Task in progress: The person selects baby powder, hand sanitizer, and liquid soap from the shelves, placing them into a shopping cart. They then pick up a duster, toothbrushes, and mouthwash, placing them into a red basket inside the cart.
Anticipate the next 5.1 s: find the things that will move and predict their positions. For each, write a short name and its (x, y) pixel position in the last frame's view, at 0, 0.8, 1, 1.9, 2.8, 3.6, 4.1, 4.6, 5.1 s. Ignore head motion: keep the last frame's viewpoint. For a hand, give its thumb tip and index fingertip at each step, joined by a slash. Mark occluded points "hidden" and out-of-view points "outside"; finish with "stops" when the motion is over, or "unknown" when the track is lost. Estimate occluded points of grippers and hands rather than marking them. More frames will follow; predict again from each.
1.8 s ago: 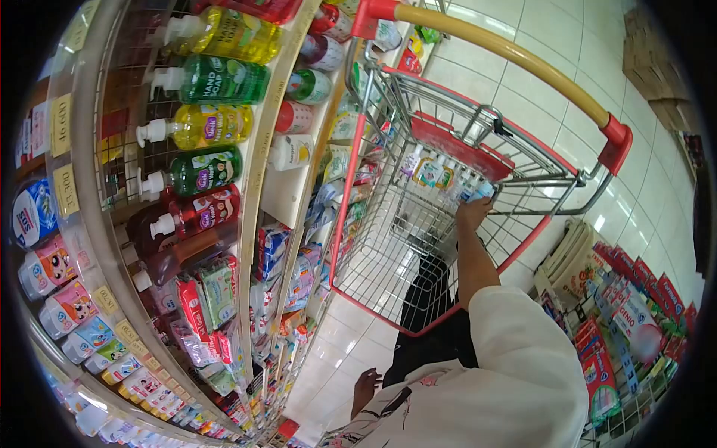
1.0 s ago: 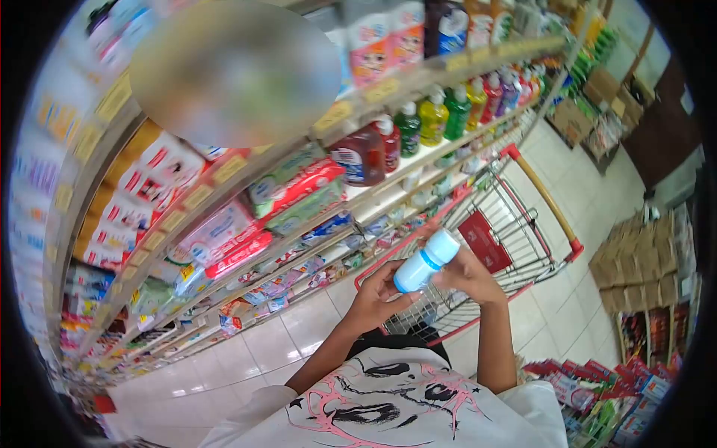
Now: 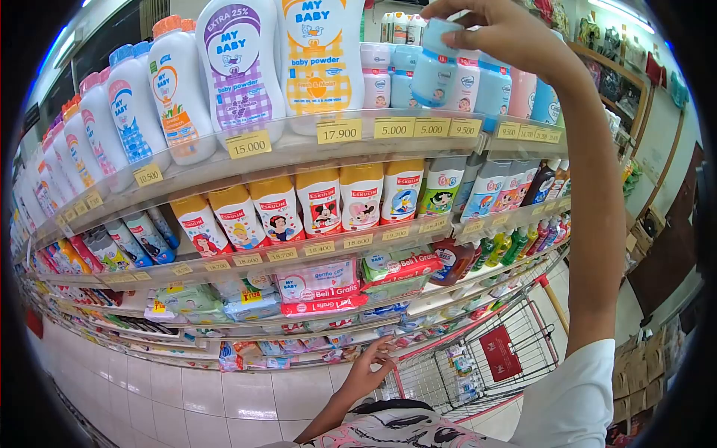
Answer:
light blue baby powder bottle: (436, 65) (426, 84) (424, 81) hidden hidden hidden hidden hidden hidden
shopping cart with red trim: (473, 361) (473, 361) (473, 361) (473, 361) (473, 361) (473, 361) (537, 335) (560, 319) (568, 311)
small white and teal lotion bottle: hidden hidden hidden hidden hidden (563, 339) (613, 283) (654, 157) (629, 143)
left hand: (396, 362)/(391, 338) (391, 364)/(387, 342) (392, 365)/(390, 344) (395, 376)/(395, 364) (390, 435)/(383, 435) (432, 380)/(419, 371) (488, 366)/(478, 359) (521, 335)/(516, 330) (535, 351)/(529, 343)
right hand: (448, 37)/(433, 18) (435, 57)/(411, 40) (434, 62)/(416, 44) (551, 280)/(539, 289) (459, 360)/(467, 362) (560, 337)/(571, 330) (612, 284)/(616, 279) (652, 153)/(658, 144) (626, 140)/(628, 127)

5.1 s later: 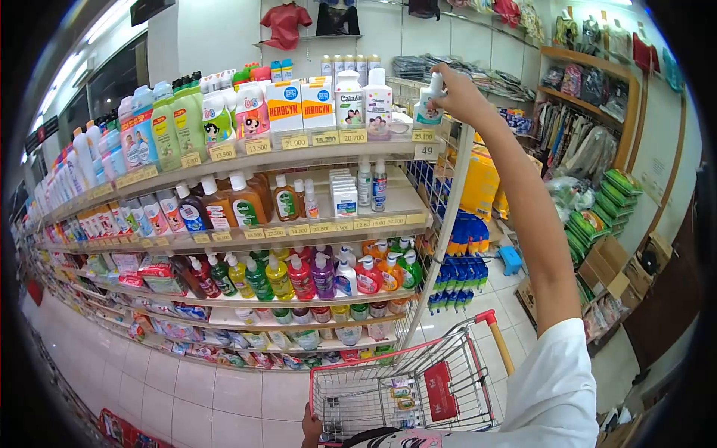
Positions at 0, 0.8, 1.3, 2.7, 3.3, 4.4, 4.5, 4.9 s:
left hand: (315, 415)/(308, 402) (316, 422)/(310, 408) (317, 421)/(310, 408) (319, 397)/(307, 381) (321, 397)/(310, 382) (321, 402)/(315, 387) stops
right hand: (431, 103)/(435, 74) (427, 115)/(425, 86) (425, 78)/(420, 59) (390, 101)/(394, 107) (391, 102)/(394, 108) (396, 87)/(407, 81) (397, 89)/(407, 83) (396, 93)/(406, 89)

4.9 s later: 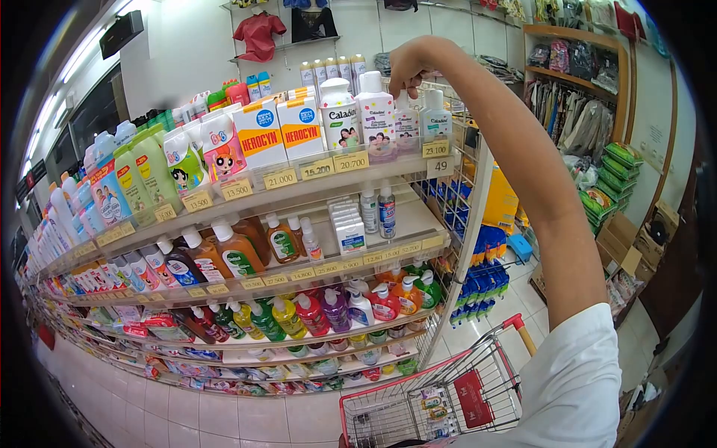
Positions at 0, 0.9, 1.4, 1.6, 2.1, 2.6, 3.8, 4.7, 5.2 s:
right hand: (396, 99)/(406, 92) (390, 95)/(396, 92) (379, 102)/(386, 108) (376, 100)/(383, 106) (380, 95)/(384, 99) (392, 93)/(394, 93) (428, 435)/(431, 434) (439, 398)/(440, 394) (418, 401)/(427, 396)

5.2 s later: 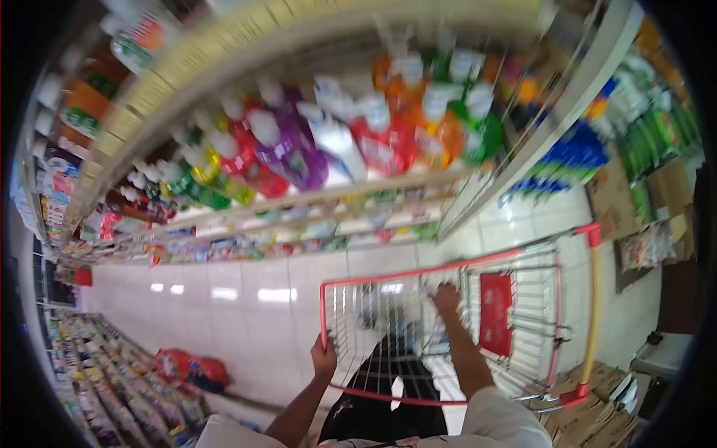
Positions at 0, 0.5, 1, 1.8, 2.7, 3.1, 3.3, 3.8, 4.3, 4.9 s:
shopping cart with red trim: (443, 325) (450, 333) (446, 321) (446, 321) (446, 321) (447, 322) (444, 320) (457, 328) (445, 325) (434, 329)
small amber Dettol bottle: (448, 307) (448, 307) (448, 307) (448, 307) (448, 307) (448, 307) (450, 303) (437, 319) (503, 436) hidden
left hand: (330, 340)/(331, 331) (332, 338)/(330, 332) (345, 328)/(342, 324) (343, 325)/(338, 319) (331, 335)/(331, 330) (332, 331)/(334, 323) (334, 327)/(334, 320) stops

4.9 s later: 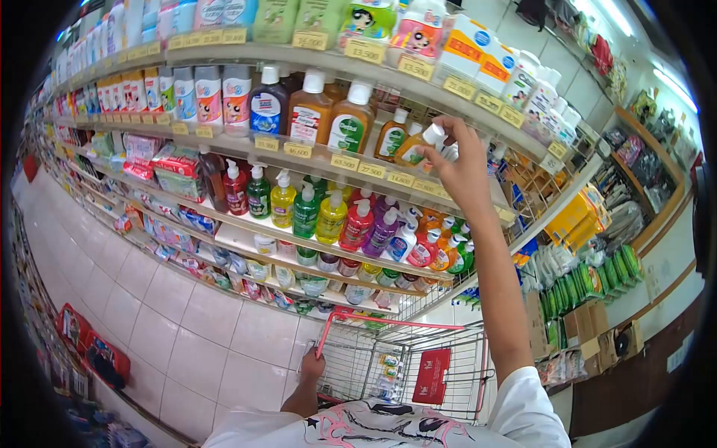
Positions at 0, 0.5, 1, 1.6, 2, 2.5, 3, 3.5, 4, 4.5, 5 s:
small amber Dettol bottle: (418, 147) (396, 147) (392, 262) (336, 359) (295, 383) (312, 378) (311, 385) (319, 383) stops
small clear spray bottle: (431, 154) (431, 154) (431, 154) (432, 151) (434, 152) (447, 155) (443, 157) (439, 158) stops
left hand: (320, 354)/(319, 349) (320, 354)/(318, 348) (329, 346)/(310, 328) (342, 360)/(337, 356) (299, 381)/(296, 377) (315, 380)/(313, 378) (317, 387)/(311, 384) (323, 386)/(316, 380) stops
right hand: (425, 149)/(441, 125) (403, 146)/(410, 124) (398, 267)/(409, 247) (433, 155)/(448, 150) (428, 165)/(440, 166) (438, 156)/(446, 147) (419, 139)/(416, 133) (410, 138)/(421, 126) (424, 135)/(420, 127) (425, 132)/(421, 120) (423, 130)/(420, 119)

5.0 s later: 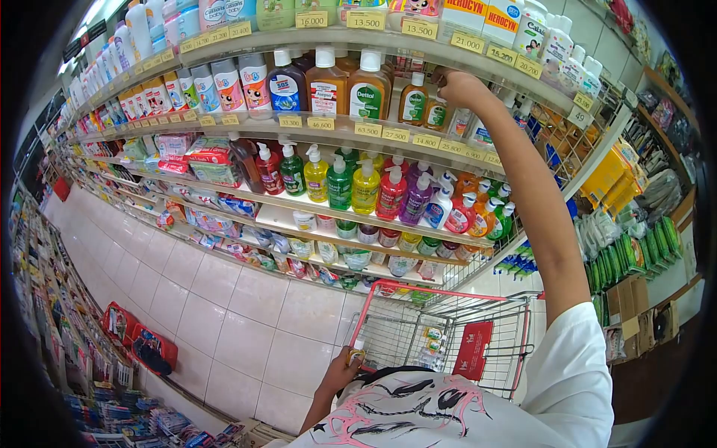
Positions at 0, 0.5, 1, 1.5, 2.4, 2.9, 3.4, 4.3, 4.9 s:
small amber Dettol bottle: (356, 355) (360, 335) (423, 107) (440, 117) hidden hidden hidden (439, 118) (439, 118)
medium amber Dettol bottle: (434, 333) (434, 333) (434, 333) (434, 333) (434, 333) (434, 333) (433, 337) (441, 302) (420, 145)
left hand: (361, 359)/(356, 352) (364, 340)/(361, 336) (426, 119)/(410, 109) (441, 125)/(432, 113) (429, 156)/(426, 134) (420, 350)/(424, 346) (427, 340)/(432, 331) (436, 316)/(435, 298) (375, 202)/(376, 167)
right hand: (443, 91)/(439, 81) (445, 97)/(440, 81) (502, 150)/(500, 142) (492, 338)/(490, 336) (465, 380)/(468, 383) (467, 363)/(465, 375) (431, 367)/(434, 372) (456, 299)/(463, 278) (428, 131)/(445, 102)

